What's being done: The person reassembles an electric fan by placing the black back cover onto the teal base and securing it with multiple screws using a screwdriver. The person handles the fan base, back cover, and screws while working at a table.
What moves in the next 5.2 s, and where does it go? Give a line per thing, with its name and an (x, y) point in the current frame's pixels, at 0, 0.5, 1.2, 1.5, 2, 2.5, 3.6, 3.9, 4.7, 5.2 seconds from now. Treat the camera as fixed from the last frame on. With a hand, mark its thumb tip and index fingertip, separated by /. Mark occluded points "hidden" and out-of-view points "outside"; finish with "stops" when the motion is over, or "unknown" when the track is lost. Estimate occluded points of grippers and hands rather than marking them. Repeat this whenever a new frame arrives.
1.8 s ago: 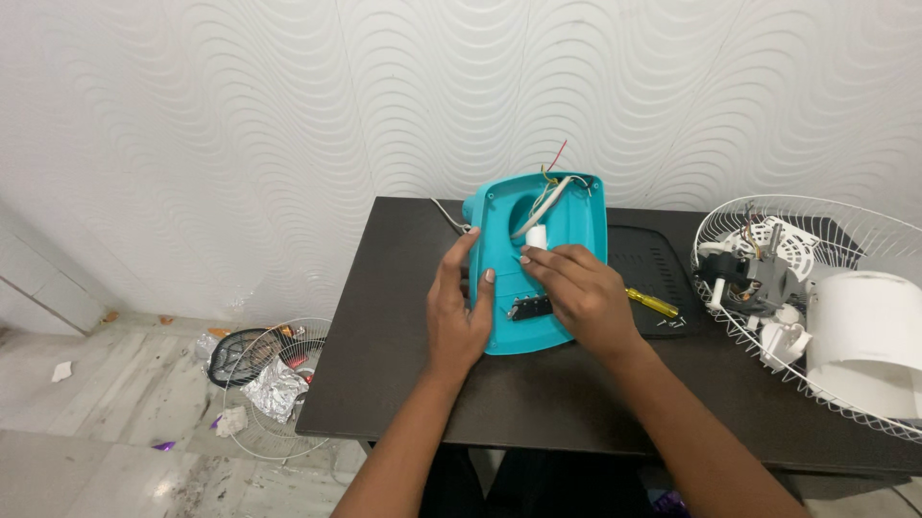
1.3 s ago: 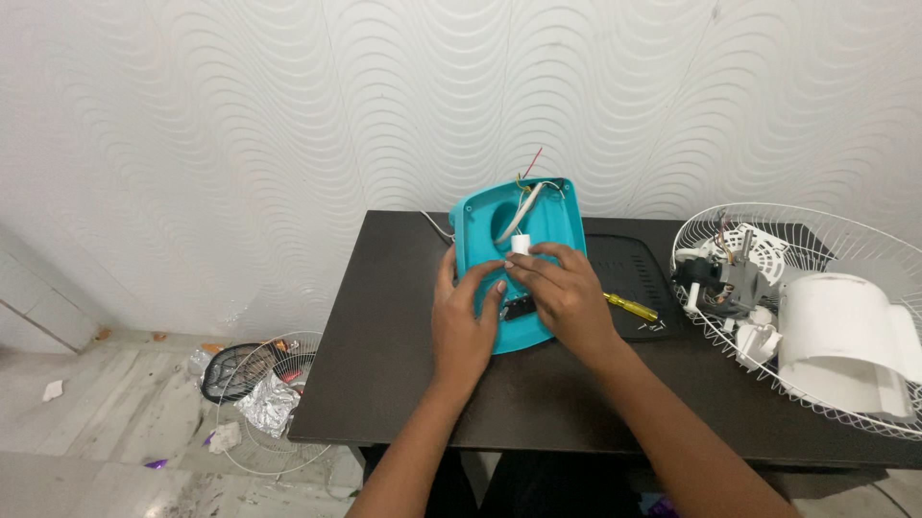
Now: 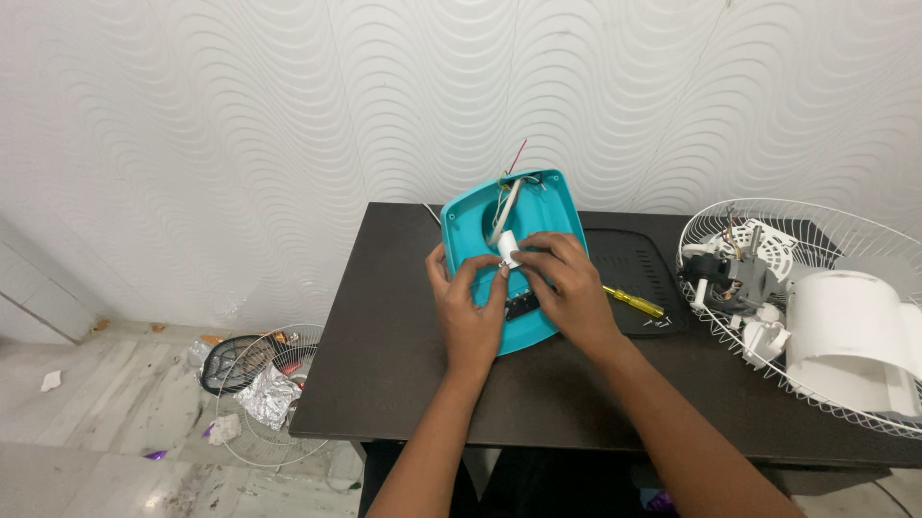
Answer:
yellow screwdriver: (625, 298) (620, 299) (607, 260) (549, 274) (545, 266) stops
right hand: (522, 271)/(516, 252) (630, 298)/(641, 285) (603, 263)/(605, 248) (559, 278)/(558, 260) (548, 272)/(549, 255) (540, 265)/(547, 252) (549, 256)/(554, 229) (552, 278)/(550, 249) (550, 271)/(550, 245) (560, 270)/(551, 241)

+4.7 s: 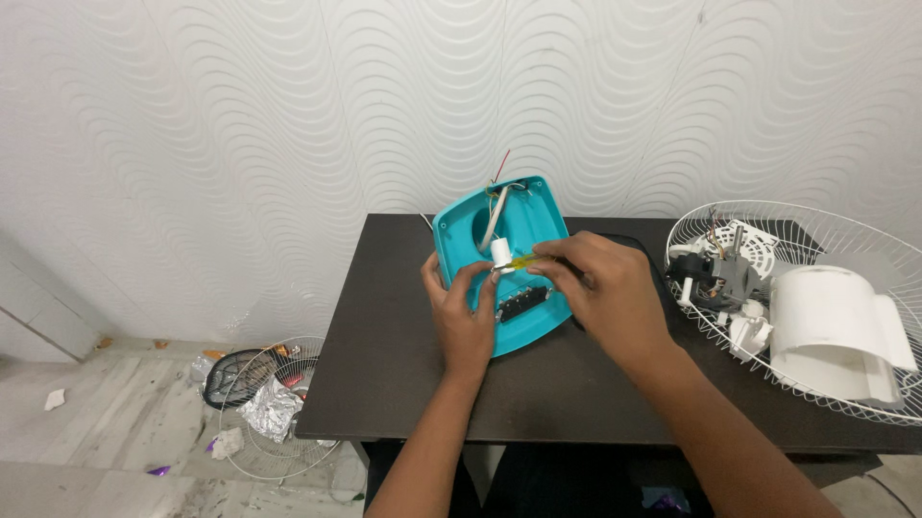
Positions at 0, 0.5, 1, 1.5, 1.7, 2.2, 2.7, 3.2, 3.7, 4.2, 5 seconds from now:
right hand: (540, 267)/(538, 242) (549, 265)/(540, 238) (547, 268)/(535, 240) (533, 262)/(567, 278) (525, 264)/(535, 253) (524, 269)/(544, 261) (528, 259)/(539, 245) (529, 258)/(559, 268) (527, 266)/(530, 245) (532, 256)/(567, 284) (527, 259)/(555, 268)

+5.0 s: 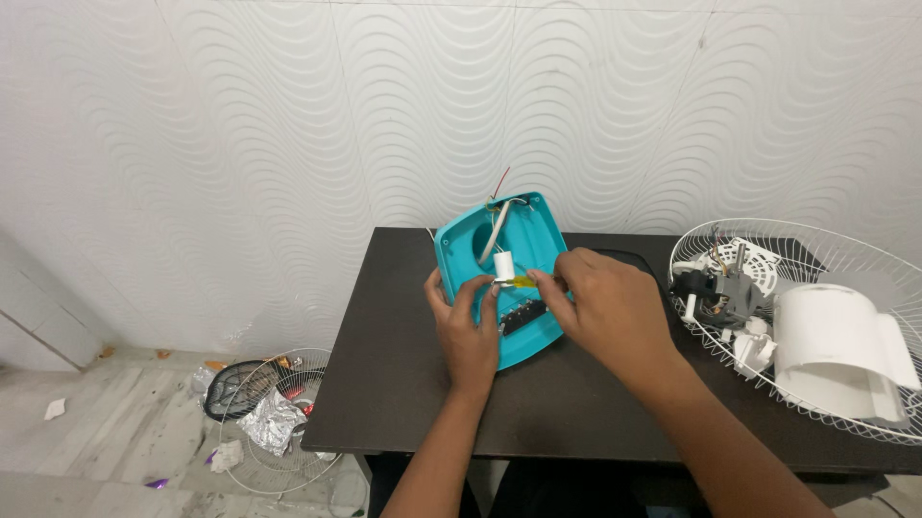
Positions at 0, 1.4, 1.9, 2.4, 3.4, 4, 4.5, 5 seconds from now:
yellow screwdriver: (526, 282) (524, 280) (530, 288) (518, 287) (524, 287) (524, 272) (516, 269) (552, 291)
right hand: (534, 276)/(562, 286) (529, 287)/(545, 279) (537, 281)/(562, 295) (543, 293)/(524, 276) (520, 295)/(525, 284) (515, 303)/(518, 250) (516, 290)/(508, 244) (546, 303)/(538, 281)

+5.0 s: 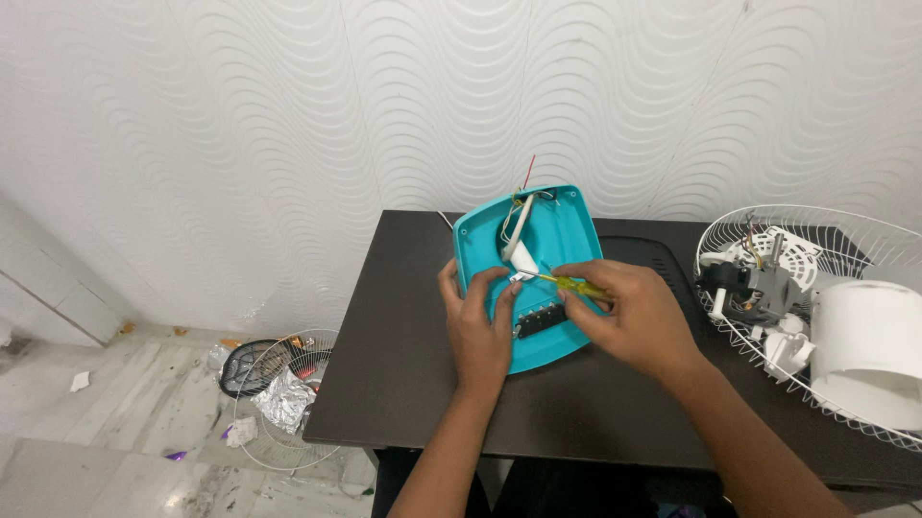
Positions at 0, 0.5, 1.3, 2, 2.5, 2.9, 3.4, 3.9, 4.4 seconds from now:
yellow screwdriver: (571, 283) (559, 294) (558, 293) (535, 284) stops
right hand: (563, 297)/(555, 273) (554, 310)/(550, 286) (552, 304)/(552, 285) (535, 297)/(540, 282) (538, 293)/(541, 286) (538, 292)/(542, 289) (546, 297)/(546, 278) (543, 297)/(545, 285) (535, 291)/(539, 289)

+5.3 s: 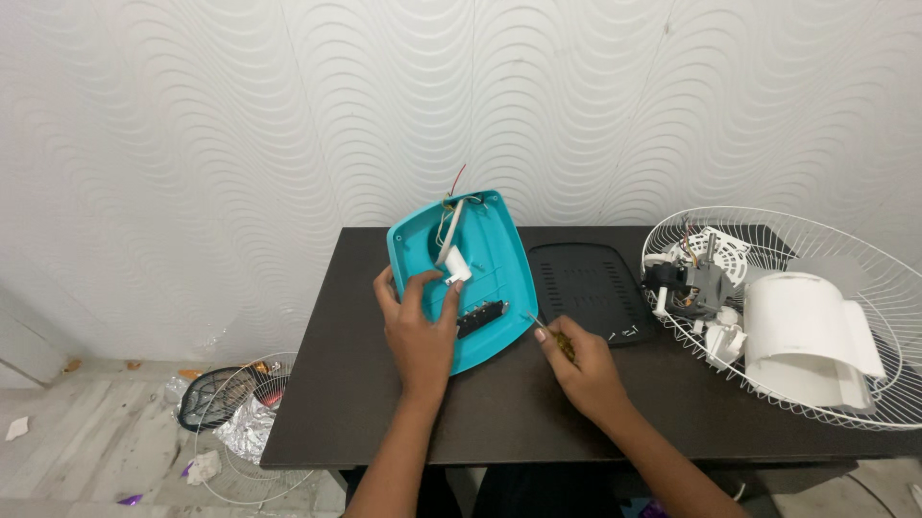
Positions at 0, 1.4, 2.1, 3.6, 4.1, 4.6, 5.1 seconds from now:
yellow screwdriver: (553, 337) (554, 330) (491, 341) (469, 332) (485, 333) (535, 317) (538, 316)
left hand: (460, 286)/(440, 278) (448, 311)/(425, 271) (466, 334)/(448, 316) (461, 335)/(443, 327) stops
right hand: (541, 334)/(544, 347) (564, 339)/(553, 326) (500, 352)/(493, 329) (492, 363)/(469, 330) (495, 344)/(489, 324) (540, 325)/(535, 306) (542, 320)/(541, 305)

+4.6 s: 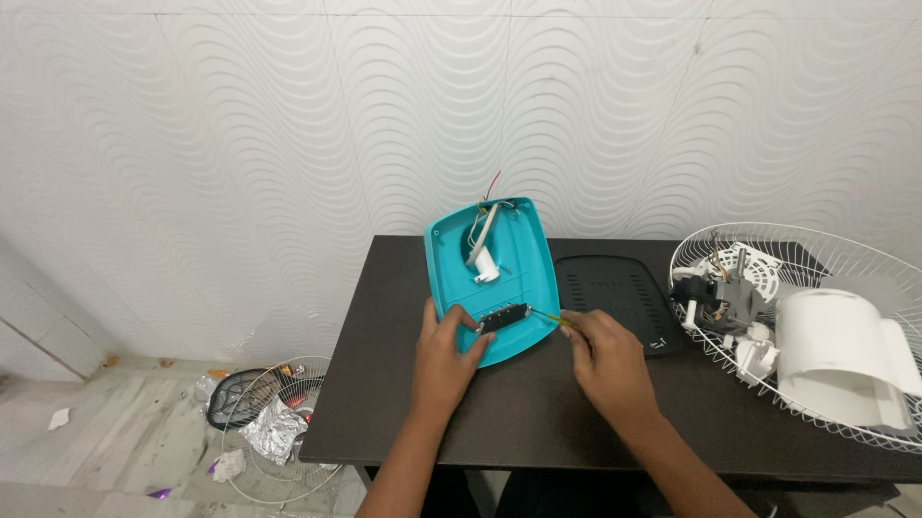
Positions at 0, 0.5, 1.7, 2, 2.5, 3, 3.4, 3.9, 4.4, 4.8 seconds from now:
yellow screwdriver: (563, 324) (565, 323) (557, 332) (555, 330) (577, 331) (687, 350) (674, 354) (657, 369) (671, 359) (673, 358)
left hand: (496, 337)/(472, 329) (494, 340)/(471, 331) (498, 345)/(473, 328) (498, 348)/(474, 331) (500, 339)/(471, 309) (615, 366)/(620, 345) (637, 356)/(632, 337) (618, 349)/(615, 340) (626, 362)/(620, 347) (621, 360)/(616, 349)
right hand: (568, 332)/(563, 313) (570, 327)/(569, 312) (559, 337)/(561, 326) (559, 331)/(560, 329) (585, 336)/(579, 335) (673, 349)/(675, 363) (663, 356)/(670, 348) (635, 377)/(640, 368) (659, 358)/(661, 349) (656, 359)/(658, 354)

